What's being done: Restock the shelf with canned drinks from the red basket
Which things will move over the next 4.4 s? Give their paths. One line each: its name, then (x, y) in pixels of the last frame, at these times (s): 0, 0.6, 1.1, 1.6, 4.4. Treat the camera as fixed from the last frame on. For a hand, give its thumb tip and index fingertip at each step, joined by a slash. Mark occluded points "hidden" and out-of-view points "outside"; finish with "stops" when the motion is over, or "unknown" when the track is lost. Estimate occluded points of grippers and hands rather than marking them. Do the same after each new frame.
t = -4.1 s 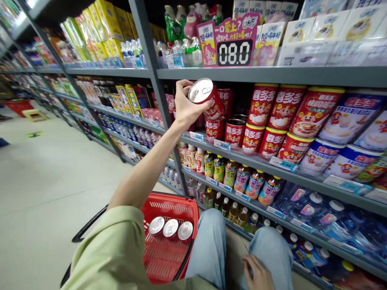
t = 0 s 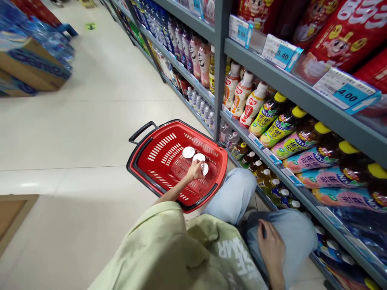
red drink can with silver lid: (204, 169) (210, 197) (275, 199) (283, 197) (293, 16)
left hand: (204, 178)/(203, 162) (202, 199)/(202, 149) (279, 225)/(288, 142) (310, 245)/(295, 131) outside
right hand: (260, 226)/(258, 222) (210, 211)/(241, 177) (247, 206)/(279, 170) (295, 220)/(262, 169) (278, 231)/(274, 224)

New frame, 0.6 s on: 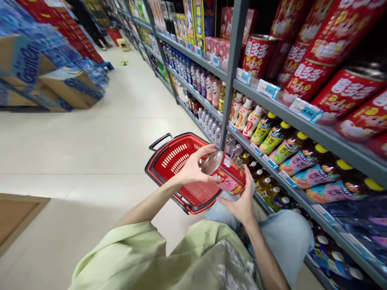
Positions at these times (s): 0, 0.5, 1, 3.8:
red drink can with silver lid: (224, 172) (265, 164) (270, 165) (274, 68)
left hand: (217, 179)/(216, 146) (266, 172)/(269, 130) (280, 176)/(273, 126) (262, 52)/(264, 41)
right hand: (221, 194)/(245, 169) (250, 183)/(272, 161) (281, 186)/(260, 160) (280, 228)/(277, 226)

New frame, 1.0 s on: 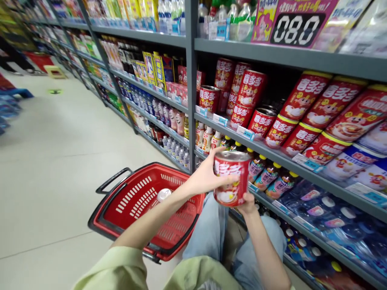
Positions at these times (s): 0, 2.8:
red drink can with silver lid: (231, 177) (223, 108)
left hand: (237, 183)/(227, 148) (212, 98)/(213, 92)
right hand: (243, 192)/(226, 177) (258, 237)/(257, 237)

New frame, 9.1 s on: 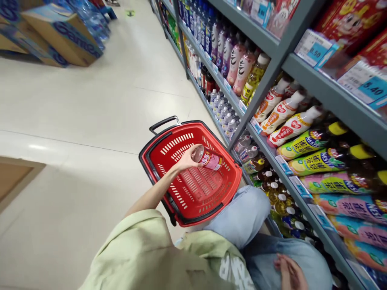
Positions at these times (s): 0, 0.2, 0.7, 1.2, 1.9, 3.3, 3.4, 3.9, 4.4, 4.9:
red drink can with silver lid: (207, 159) (211, 165) (262, 214) (312, 215) hidden outside outside outside outside outside
left hand: (203, 165)/(203, 146) (197, 176)/(203, 143) (239, 246)/(242, 174) outside/(307, 172) unknown

